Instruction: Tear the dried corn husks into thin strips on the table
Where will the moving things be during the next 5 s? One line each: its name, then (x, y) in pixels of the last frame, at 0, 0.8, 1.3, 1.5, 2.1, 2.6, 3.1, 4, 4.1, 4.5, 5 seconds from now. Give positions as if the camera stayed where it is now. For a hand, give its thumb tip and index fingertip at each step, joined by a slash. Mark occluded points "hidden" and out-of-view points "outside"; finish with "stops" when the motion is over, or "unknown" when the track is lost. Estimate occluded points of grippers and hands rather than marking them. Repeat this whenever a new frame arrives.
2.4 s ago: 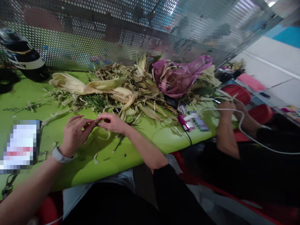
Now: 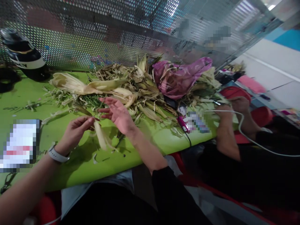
pale dried corn husk strip: (98, 129) (94, 126) (97, 125) (109, 127) (100, 135) (91, 120) (94, 122) (97, 117) (97, 118) (99, 120) (99, 116)
left hand: (94, 121)/(96, 121) (91, 118)/(92, 119) (84, 118)/(87, 114) (72, 111)/(55, 95) (102, 129)/(102, 130) (92, 120)/(91, 121) (92, 118)/(89, 126) (94, 118)/(96, 122) (92, 117)/(94, 119) (96, 122)/(100, 121) (95, 121)/(96, 123)
right hand: (108, 108)/(107, 106) (95, 122)/(94, 123) (93, 128)/(96, 126) (101, 127)/(103, 126) (106, 110)/(104, 112) (99, 122)/(100, 122) (104, 118)/(104, 119) (106, 111)/(104, 107) (102, 116)/(102, 114) (100, 111)/(101, 118) (105, 108)/(105, 109)

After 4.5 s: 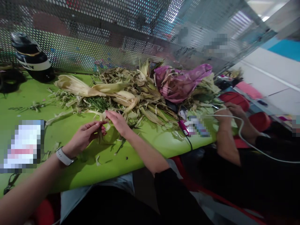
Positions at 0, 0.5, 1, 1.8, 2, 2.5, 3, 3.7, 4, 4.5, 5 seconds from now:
pale dried corn husk strip: (103, 121) (103, 118) (98, 119) (108, 121) (107, 121) (104, 121) (103, 121) (101, 119) (104, 118) (96, 120) (105, 114)
left hand: (101, 124)/(104, 123) (100, 123)/(101, 125) (106, 128)/(104, 129) (109, 131)/(109, 135) (106, 126)/(107, 134) (104, 127)/(106, 128) (103, 126)/(104, 127) (107, 130)/(107, 132) (105, 128)/(107, 130) (94, 119)/(94, 120) (102, 125)/(105, 125)
right hand: (105, 113)/(105, 120) (109, 111)/(109, 111) (104, 121)/(103, 120) (105, 114)/(107, 122) (107, 113)/(109, 120) (107, 118)/(105, 117) (106, 114)/(107, 116) (102, 121)/(103, 119) (103, 118)/(102, 119) (100, 129)/(99, 129) (114, 109)/(109, 110)

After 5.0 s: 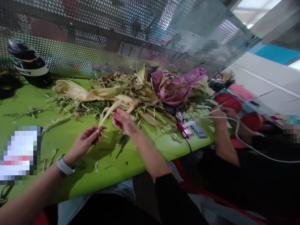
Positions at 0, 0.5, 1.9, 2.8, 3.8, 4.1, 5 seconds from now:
pale dried corn husk strip: (104, 119) (95, 127) (101, 124) (106, 128) (94, 128) (96, 125) (91, 124)
left hand: (101, 131)/(104, 130) (98, 129)/(100, 124) (101, 132)/(106, 133) (109, 140)/(110, 138) (93, 125)/(96, 124) (96, 130)/(98, 121) (92, 124)/(94, 118)
right hand: (113, 114)/(108, 114) (95, 145)/(91, 144) (106, 117)/(109, 125) (105, 121)/(106, 116) (102, 122)/(104, 125) (103, 122)/(105, 125) (94, 135)/(99, 132)

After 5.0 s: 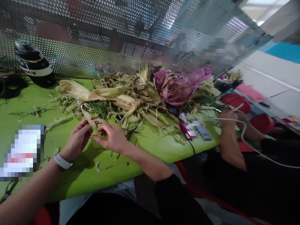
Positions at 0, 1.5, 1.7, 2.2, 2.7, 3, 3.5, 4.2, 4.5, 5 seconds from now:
pale dried corn husk strip: (92, 124) (93, 124) (91, 122) (93, 124) (95, 121) (99, 122) (96, 120) (100, 121) (99, 125) (99, 125)
left hand: (94, 124)/(96, 118) (92, 132)/(97, 123) (92, 134)/(98, 127) (96, 127)/(97, 121) (91, 126)/(92, 120) (97, 129)/(96, 124) (92, 122)/(92, 119) (95, 126)/(96, 124) (96, 128)/(95, 125) (95, 128)/(96, 127)
right hand: (95, 134)/(100, 131) (96, 132)/(101, 134) (96, 132)/(100, 135) (99, 127)/(103, 129) (105, 122)/(107, 124) (99, 129)/(101, 130) (101, 128)/(101, 128) (103, 133)/(95, 126) (100, 132)/(100, 126) unknown

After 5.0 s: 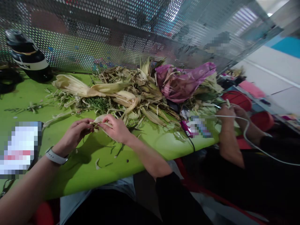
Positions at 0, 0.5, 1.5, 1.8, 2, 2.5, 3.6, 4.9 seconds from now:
left hand: (94, 125)/(95, 124) (97, 124)/(97, 123) (92, 119)/(94, 116) (91, 118)/(94, 116) (91, 117)/(93, 116) (98, 126)/(99, 126) (100, 127)/(102, 127) (97, 121)/(96, 121)

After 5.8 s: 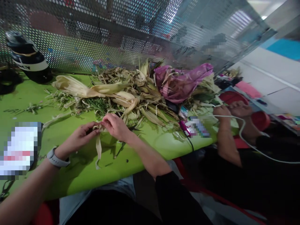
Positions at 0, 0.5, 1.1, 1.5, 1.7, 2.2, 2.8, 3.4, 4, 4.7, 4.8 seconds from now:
pale dried corn husk strip: (98, 132) (97, 129) (92, 117) (95, 121) (96, 121) (96, 125) (96, 129) (96, 129) (97, 129) (98, 126) (99, 126)
left hand: (100, 131)/(103, 128) (102, 132)/(102, 134) (91, 118)/(89, 124) (98, 124)/(94, 129) (98, 126)/(95, 128) (98, 127)/(97, 126) (99, 132)/(97, 129) (99, 133)/(97, 130) (101, 133)/(97, 132) (95, 127)/(99, 125) (97, 127)/(101, 125)
right hand: (102, 122)/(101, 125) (101, 122)/(104, 124) (110, 113)/(109, 107) (107, 121)/(104, 116) (104, 122)/(104, 120) (98, 128)/(99, 127) (96, 131)/(97, 125) (98, 130)/(96, 126) (98, 128)/(99, 125) (100, 122)/(103, 121) (99, 123)/(103, 122)

